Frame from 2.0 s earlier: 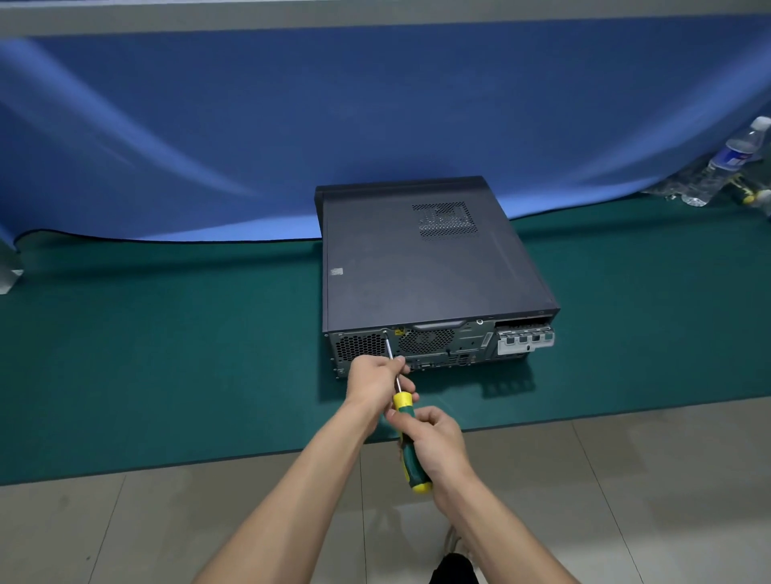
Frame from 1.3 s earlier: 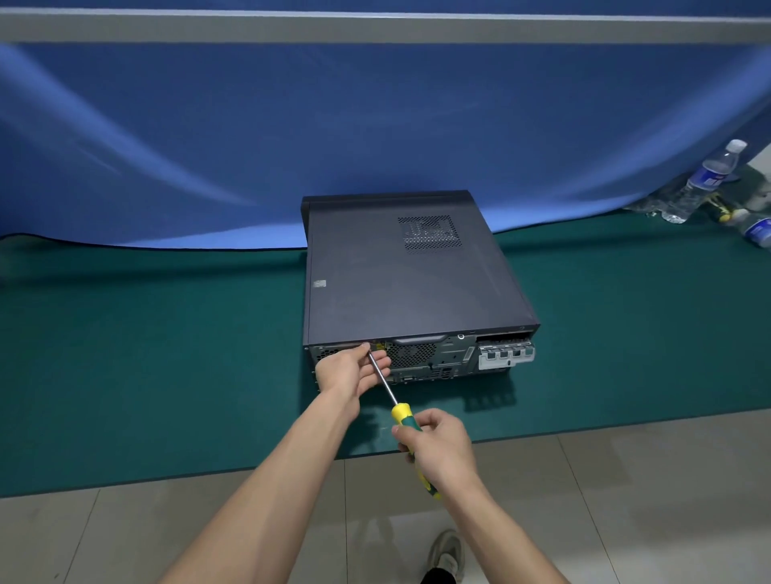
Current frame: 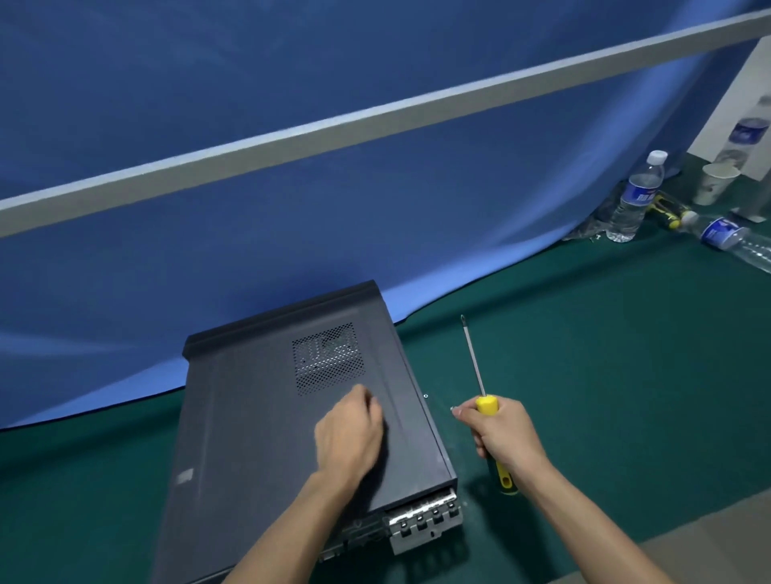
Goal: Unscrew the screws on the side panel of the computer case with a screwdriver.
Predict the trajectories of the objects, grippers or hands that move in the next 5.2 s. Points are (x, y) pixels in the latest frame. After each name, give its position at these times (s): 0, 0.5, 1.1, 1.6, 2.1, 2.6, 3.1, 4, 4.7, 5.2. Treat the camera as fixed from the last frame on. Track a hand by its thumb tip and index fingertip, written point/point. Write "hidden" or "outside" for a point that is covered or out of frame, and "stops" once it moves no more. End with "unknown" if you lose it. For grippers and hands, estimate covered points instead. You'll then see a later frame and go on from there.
yellow and green screwdriver: (487, 406) (445, 390) (433, 391) (446, 392) (322, 569) outside outside outside outside outside
small silver screw: (453, 409) (427, 399) hidden hidden hidden hidden hidden hidden hidden hidden
left hand: (368, 391)/(369, 402) (368, 397)/(364, 406) (369, 404)/(364, 408) (362, 389)/(367, 403) (268, 496)/(283, 492) outside outside outside outside outside
right hand: (456, 412)/(457, 421) (428, 398)/(438, 404) (420, 397)/(426, 405) (434, 396)/(429, 397) (311, 570)/outside outside outside outside outside outside

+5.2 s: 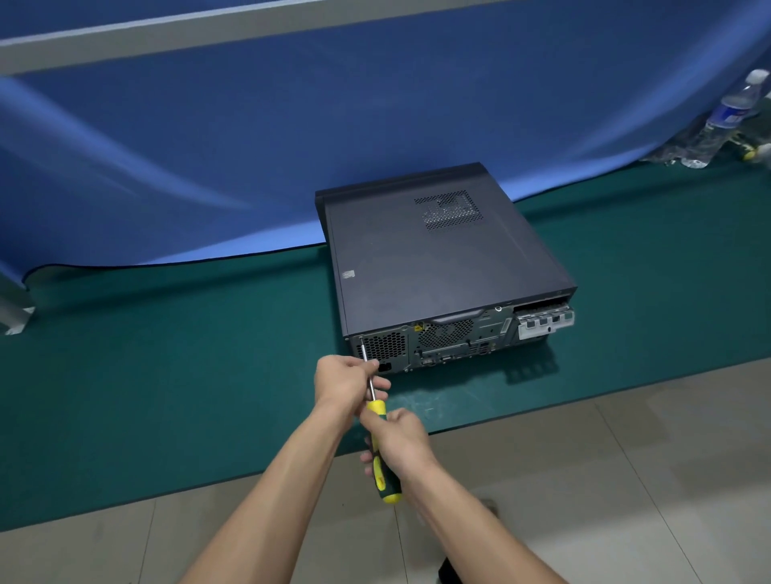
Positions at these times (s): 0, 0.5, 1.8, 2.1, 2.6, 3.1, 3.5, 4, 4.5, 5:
yellow and green screwdriver: (376, 411) (377, 408) (371, 411) (376, 412) (380, 415) (386, 410) (417, 398) (500, 289) (585, 236) (562, 251)
small silver screw: (361, 341) (362, 341) (360, 339) (360, 339) (361, 340) (365, 340) (368, 341) (468, 302) (553, 251) (542, 258)
left hand: (375, 363)/(377, 373) (376, 359)/(383, 374) (364, 349)/(381, 365) (376, 353)/(375, 369) (369, 356)/(375, 357) (369, 342)/(371, 343) (364, 338)/(372, 343) (467, 300)/(457, 306) (533, 239)/(534, 238) (501, 230)/(501, 230)
right hand: (355, 403)/(373, 424) (353, 413)/(366, 427) (353, 415)/(355, 437) (353, 425)/(364, 440) (358, 425)/(385, 431) (371, 414)/(377, 425) (417, 403)/(420, 405) (475, 295)/(499, 314) (563, 247)/(568, 249) (548, 258)/(550, 261)

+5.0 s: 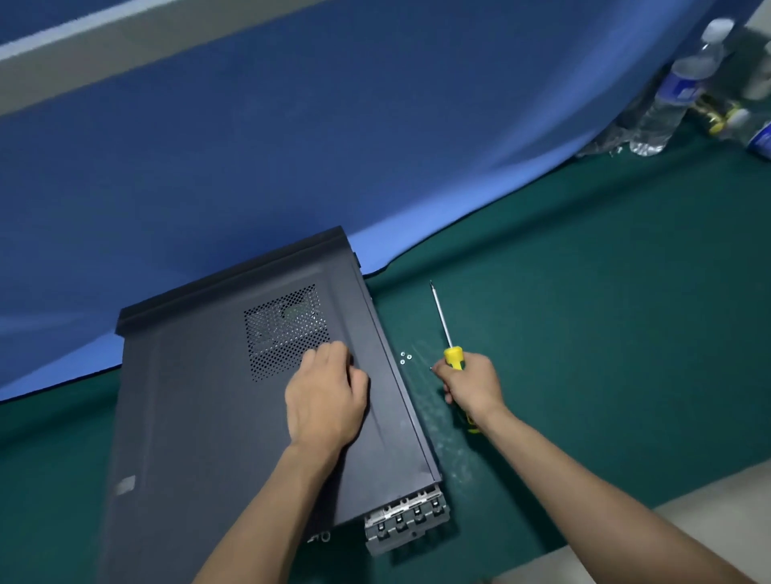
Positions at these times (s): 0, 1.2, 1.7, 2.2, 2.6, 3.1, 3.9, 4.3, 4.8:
yellow and green screwdriver: (454, 358) (421, 383) outside outside outside outside outside outside outside
left hand: (349, 367)/(343, 375) (346, 395)/(348, 402) outside outside outside outside outside outside outside
right hand: (437, 367)/(437, 377) (425, 373)/(400, 397) outside outside outside outside outside outside outside

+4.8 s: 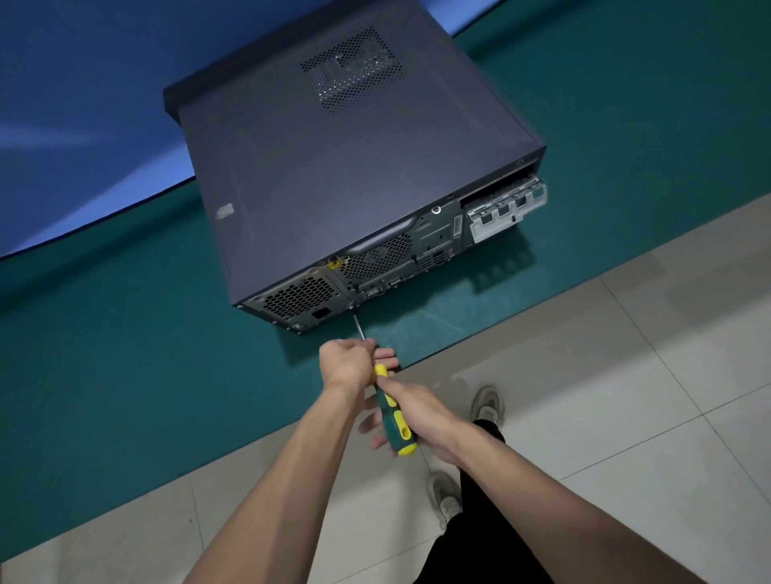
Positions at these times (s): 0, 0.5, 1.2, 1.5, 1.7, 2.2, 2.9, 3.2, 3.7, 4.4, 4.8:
yellow and green screwdriver: (379, 374) (378, 377) (375, 378) (368, 379) (361, 380) (368, 379) (381, 375) (376, 377) (387, 371) (454, 362) (523, 287)
small silver screw: (352, 307) (351, 308) (350, 307) (351, 308) (351, 309) (353, 309) (354, 308) (353, 309) (356, 309) (385, 300) (435, 241)
left hand: (367, 346)/(375, 348) (370, 351)/(375, 352) (375, 352)/(373, 355) (367, 340)/(372, 352) (365, 347)/(369, 352) (369, 347)/(376, 356) (376, 345)/(378, 361) (367, 347)/(384, 348) (359, 310)/(362, 312) (380, 294)/(389, 301) (398, 231)/(412, 244)
right hand: (371, 378)/(367, 405) (380, 381)/(366, 401) (359, 386)/(366, 408) (357, 396)/(371, 410) (360, 378)/(355, 406) (357, 387)/(361, 411) (369, 392)/(384, 399) (374, 385)/(369, 402) (387, 367)/(380, 388) (441, 370)/(457, 372) (478, 297)/(504, 315)

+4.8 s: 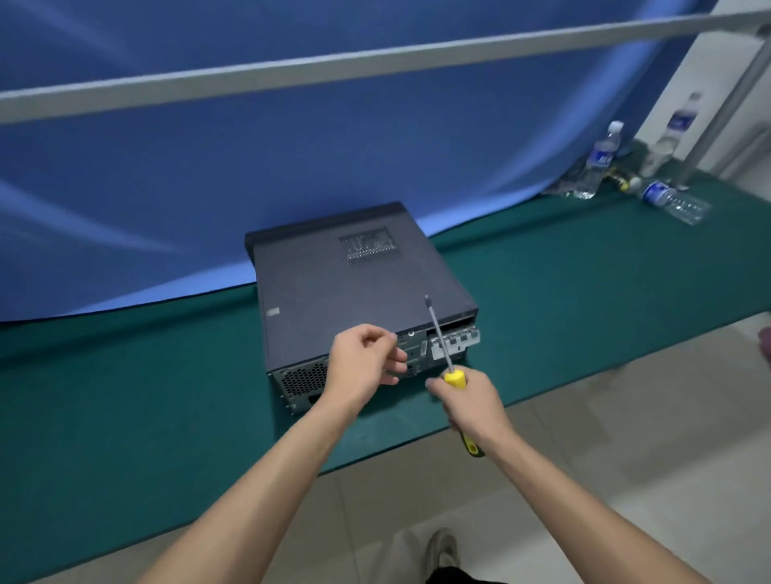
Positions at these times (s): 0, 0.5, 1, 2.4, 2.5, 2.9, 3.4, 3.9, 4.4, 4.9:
yellow and green screwdriver: (455, 379) (501, 294) (499, 273) (492, 273) (492, 271) (416, 327) (334, 456) (326, 473) (318, 467) (318, 466)
small silver screw: (412, 349) (469, 294) (473, 276) hidden hidden hidden hidden hidden hidden hidden
left hand: (390, 335)/(397, 343) (471, 287)/(461, 289) (446, 263)/(447, 263) (429, 263)/(428, 266) (429, 268)/(431, 271) (375, 299)/(395, 304) (317, 413)/(323, 416) (305, 416)/(305, 410) (299, 415)/(298, 408) (300, 413)/(298, 408)
right hand: (430, 383)/(444, 394) (470, 292)/(469, 297) (476, 277)/(476, 277) (476, 278)/(479, 279) (477, 279)/(482, 278) (403, 331)/(401, 337) (321, 460)/(313, 472) (313, 475)/(311, 488) (305, 466)/(303, 478) (306, 464)/(304, 479)

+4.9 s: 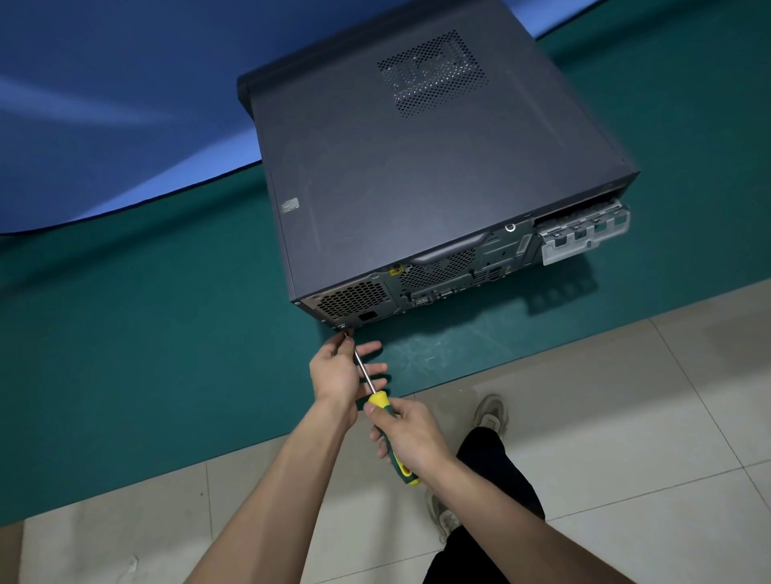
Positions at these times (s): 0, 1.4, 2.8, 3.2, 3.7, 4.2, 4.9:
left hand: (349, 337)/(347, 329) (365, 359)/(368, 366) (352, 353)/(360, 365) (355, 365)/(364, 373) (354, 367)/(367, 372) (360, 362)/(371, 363) (349, 335)/(361, 331)
right hand: (364, 400)/(364, 419) (348, 415)/(367, 420) (357, 401)/(350, 422) (351, 407)/(347, 423) (358, 413)/(348, 431) (365, 412)/(367, 426) (377, 401)/(387, 407)

